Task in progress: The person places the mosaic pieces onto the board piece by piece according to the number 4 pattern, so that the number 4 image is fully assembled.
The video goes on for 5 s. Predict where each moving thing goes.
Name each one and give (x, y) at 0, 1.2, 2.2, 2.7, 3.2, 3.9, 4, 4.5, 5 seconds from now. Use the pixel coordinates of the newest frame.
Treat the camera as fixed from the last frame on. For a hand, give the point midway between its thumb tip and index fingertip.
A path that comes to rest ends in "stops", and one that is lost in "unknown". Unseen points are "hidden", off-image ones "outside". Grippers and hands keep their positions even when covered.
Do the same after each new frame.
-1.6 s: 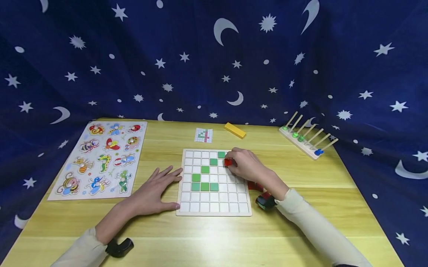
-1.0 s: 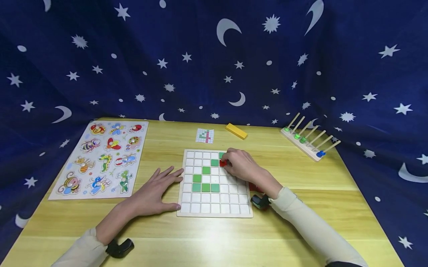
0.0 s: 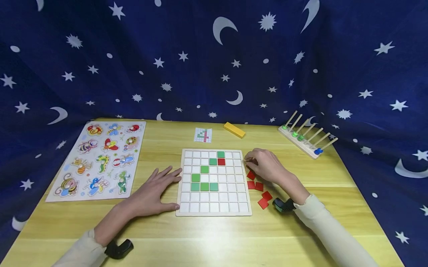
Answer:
red square mosaic tile: hidden (252, 165) (226, 166) (222, 170) stops
red square mosaic tile: (251, 175) (251, 175) (251, 175) (251, 175) (251, 175) (251, 175) (251, 175) (250, 168) (238, 169)
right hand: (251, 163) (257, 167) (231, 169) (228, 172) (227, 173) (253, 174) (253, 176) (252, 171) (241, 173)

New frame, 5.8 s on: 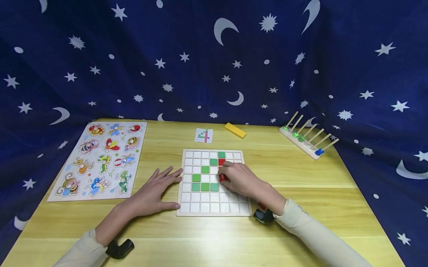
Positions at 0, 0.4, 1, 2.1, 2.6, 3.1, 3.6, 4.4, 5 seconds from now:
red square mosaic tile: hidden hidden hidden (251, 179) (237, 181) (225, 186) stops
right hand: (225, 182) (225, 182) (247, 178) (256, 183) (241, 185) (230, 189) (228, 191) (261, 189) (262, 187)

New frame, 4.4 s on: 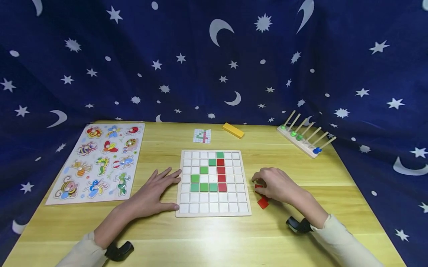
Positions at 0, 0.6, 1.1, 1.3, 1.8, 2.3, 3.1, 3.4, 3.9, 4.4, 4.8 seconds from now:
red square mosaic tile: (258, 186) (256, 183) (236, 184) (230, 188) (224, 196) stops
red square mosaic tile: (267, 196) (267, 196) (267, 196) (267, 196) (267, 196) (267, 196) (267, 196) (269, 197) (269, 198) (267, 189) (243, 195)
right hand: (260, 188) (260, 187) (239, 188) (233, 192) (227, 199) (226, 200) (268, 204) (268, 202) (275, 199) (273, 195) (248, 200)

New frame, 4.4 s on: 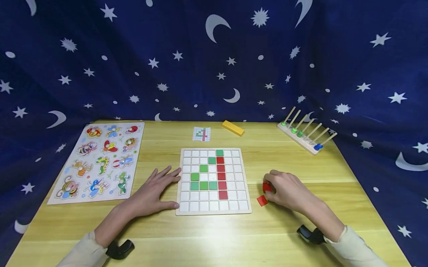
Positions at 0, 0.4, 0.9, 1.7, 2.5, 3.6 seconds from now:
red square mosaic tile: (266, 187) (242, 194) (227, 203) stops
red square mosaic tile: (262, 200) hidden hidden hidden (262, 200) (235, 185)
right hand: (273, 193) (247, 198) (231, 207) (235, 206) (267, 203) (239, 188)

